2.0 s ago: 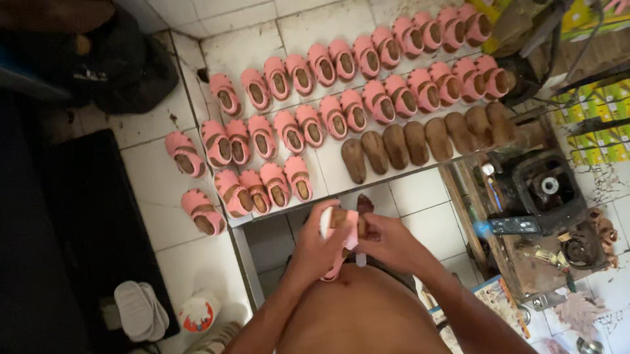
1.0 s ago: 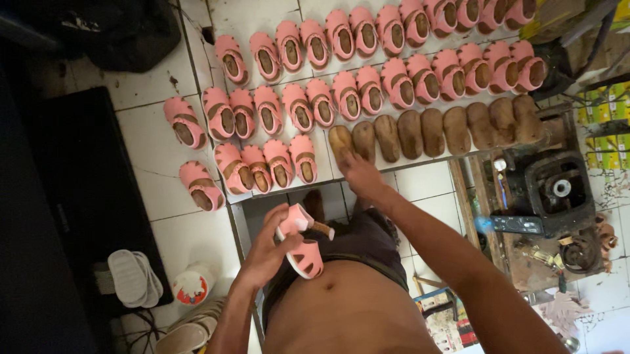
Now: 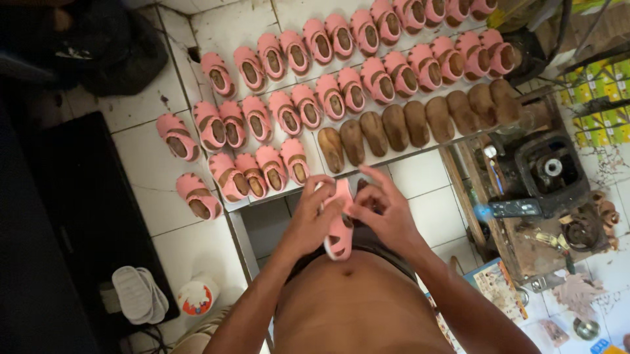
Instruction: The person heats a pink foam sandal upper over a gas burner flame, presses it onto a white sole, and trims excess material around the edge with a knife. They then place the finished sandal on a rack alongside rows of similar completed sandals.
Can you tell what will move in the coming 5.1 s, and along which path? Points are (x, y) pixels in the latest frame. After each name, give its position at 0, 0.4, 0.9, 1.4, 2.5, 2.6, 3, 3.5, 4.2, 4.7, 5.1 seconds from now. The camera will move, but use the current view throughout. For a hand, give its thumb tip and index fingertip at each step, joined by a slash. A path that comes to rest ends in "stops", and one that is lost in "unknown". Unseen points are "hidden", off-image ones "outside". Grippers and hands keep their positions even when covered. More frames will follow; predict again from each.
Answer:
pink sandal: (339, 221) (348, 251) (405, 231) hidden hidden hidden hidden hidden hidden hidden hidden
pink sandal: (295, 160) (295, 160) (303, 166) (283, 157) (321, 216) (320, 217) (305, 233) (261, 245) (297, 224) (299, 214) (319, 234)
wooden shoe last: (299, 170) (299, 170) (302, 170) (265, 154) (318, 203) (325, 206) (321, 211) (307, 159) stops
left hand: (337, 199)/(335, 191) (353, 204)/(355, 192) (316, 175)/(297, 165) (285, 160)/(299, 158) (302, 178)/(320, 181) (310, 187)/(320, 183) (289, 198)/(299, 201) (232, 217)/(261, 220) (288, 181)/(306, 174) (275, 170)/(304, 179) (309, 181)/(327, 188)
right hand: (356, 206)/(362, 171) (366, 225)/(351, 216) (447, 230)/(435, 220) outside (342, 232)/(351, 226) (339, 229)/(342, 218) (333, 207)/(335, 209) (310, 178)/(299, 171) (326, 197)/(320, 183) (329, 194)/(324, 178) (327, 198)/(317, 195)

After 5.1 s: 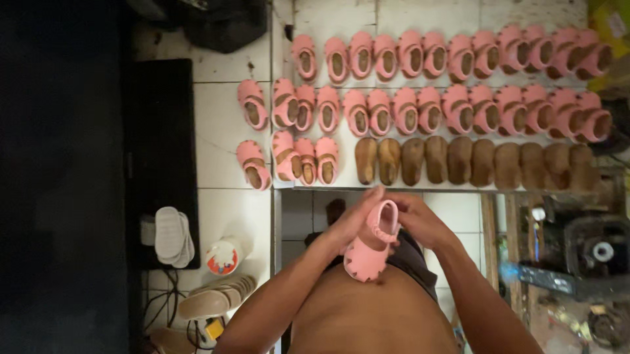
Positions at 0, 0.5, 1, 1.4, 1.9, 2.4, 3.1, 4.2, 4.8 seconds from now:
pink sandal: (372, 241) (377, 222) (386, 208) (412, 219) (401, 237) hidden hidden hidden hidden
pink sandal with wooden last inside: (286, 155) (284, 153) (252, 147) (256, 150) hidden hidden hidden (255, 153) (255, 153)
pink sandal: (326, 160) (326, 160) (326, 160) (326, 160) (327, 150) (329, 140) (359, 225) (347, 252) (322, 246)
wooden shoe last: (327, 171) (327, 171) (327, 171) (327, 171) hidden hidden hidden (369, 232) (342, 156)
left hand: (375, 187)/(386, 199) (292, 163)/(283, 150) (259, 161)/(237, 146) (273, 161)/(247, 138) unknown
right hand: (385, 208)/(374, 203) (403, 208)/(393, 196) (414, 212)/(406, 199) (440, 229)/(434, 213) (427, 247)/(419, 232) outside (382, 270)/(403, 233) (376, 233)/(378, 233) (343, 176)/(334, 165)

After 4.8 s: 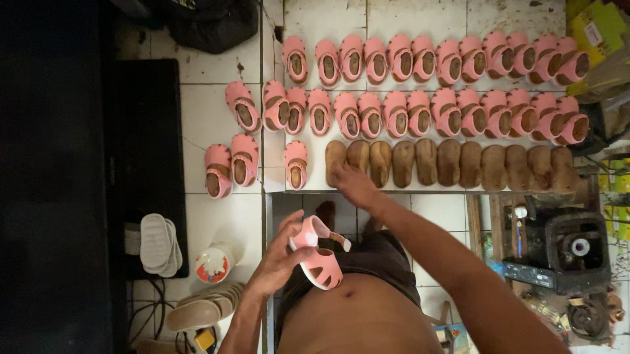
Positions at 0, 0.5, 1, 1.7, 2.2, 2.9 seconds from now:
pink sandal: (316, 254) (344, 227) (367, 224) (371, 189) (374, 189) (398, 178)
left hand: (309, 251)/(309, 231) (330, 205)/(339, 205) (380, 218)/(370, 208) (358, 148)/(392, 147) (357, 158)/(390, 161) (384, 134)/(425, 144)
right hand: (336, 182)/(327, 172) (379, 230)/(376, 203) (389, 218)/(409, 187) (401, 213)/(381, 215) (402, 209)/(385, 216) (452, 187)/(430, 215)

